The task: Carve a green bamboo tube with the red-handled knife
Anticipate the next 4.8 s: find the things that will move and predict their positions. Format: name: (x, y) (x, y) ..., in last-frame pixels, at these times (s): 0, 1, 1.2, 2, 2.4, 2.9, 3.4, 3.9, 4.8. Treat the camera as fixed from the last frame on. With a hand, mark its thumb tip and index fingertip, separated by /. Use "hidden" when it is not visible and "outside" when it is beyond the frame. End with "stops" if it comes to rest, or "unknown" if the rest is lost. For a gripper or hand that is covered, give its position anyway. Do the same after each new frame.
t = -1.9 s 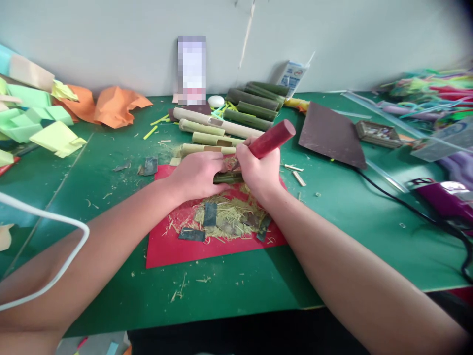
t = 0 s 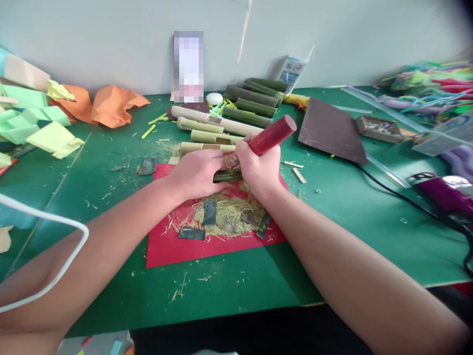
red-handled carving knife: (265, 141) (268, 144) (268, 145) (264, 146) (275, 145) (276, 147) (270, 147) (263, 146) (278, 144)

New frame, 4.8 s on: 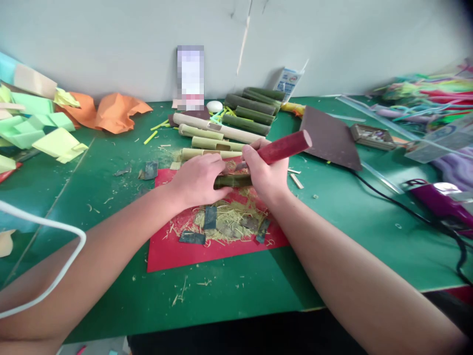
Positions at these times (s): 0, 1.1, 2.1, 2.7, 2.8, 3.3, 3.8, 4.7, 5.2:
red-handled carving knife: (275, 152) (257, 162) (259, 161) (269, 159) (271, 160) (258, 162) (269, 159) (264, 155) (262, 154)
right hand: (243, 147)/(248, 158) (222, 174)/(227, 169) (223, 173)/(230, 171) (234, 166)/(243, 171) (235, 164)/(242, 170) (222, 171)/(228, 169) (235, 167)/(244, 172) (229, 165)/(238, 157) (231, 170)/(234, 160)

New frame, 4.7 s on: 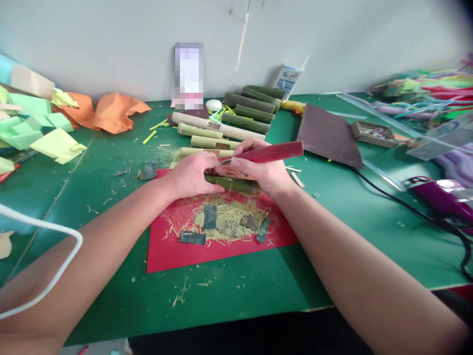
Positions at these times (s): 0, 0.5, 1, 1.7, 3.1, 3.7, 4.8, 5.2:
red-handled carving knife: (265, 154) (262, 153) (259, 156) (254, 156) (270, 155) (268, 158) (270, 156) (271, 155)
right hand: (229, 163)/(237, 156) (231, 169)/(233, 158) (234, 179)/(229, 173) (228, 180)/(231, 168) (240, 167)/(247, 173) (235, 166)/(238, 172) (239, 166)/(240, 172) (239, 164)/(240, 171)

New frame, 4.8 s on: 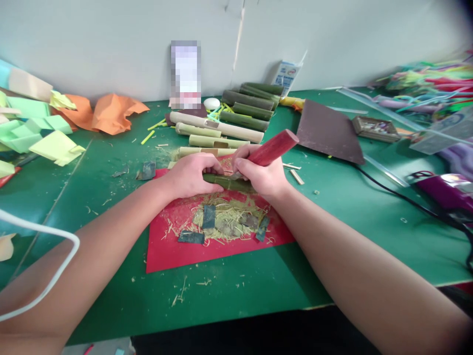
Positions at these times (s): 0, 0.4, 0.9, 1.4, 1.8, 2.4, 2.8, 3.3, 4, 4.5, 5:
red-handled carving knife: (268, 153) (268, 152) (268, 152) (268, 152) (264, 154) (264, 151) (263, 151) (254, 157) stops
right hand: (237, 164)/(237, 170) (236, 162)/(238, 169) (237, 161)/(237, 168) (237, 161)/(238, 169) (229, 162)/(235, 170) (233, 149)/(236, 166) (233, 166)/(233, 159) (232, 175)/(227, 166) (230, 179)/(225, 168) (224, 176)/(220, 167) (224, 176)/(231, 164)

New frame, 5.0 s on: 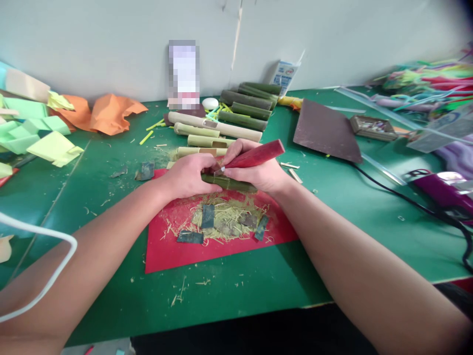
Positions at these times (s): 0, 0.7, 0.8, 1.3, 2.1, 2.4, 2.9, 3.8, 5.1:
red-handled carving knife: (252, 157) (257, 156) (260, 155) (266, 151) (253, 155) (252, 156) (257, 158) (266, 154) (273, 147)
right hand: (222, 176)/(230, 164) (229, 171)/(236, 165) (231, 170)/(238, 165) (237, 165)/(242, 164) (220, 172)/(228, 162) (218, 174)/(226, 164) (224, 172)/(231, 168) (238, 167)/(241, 163) (237, 141)/(242, 153)

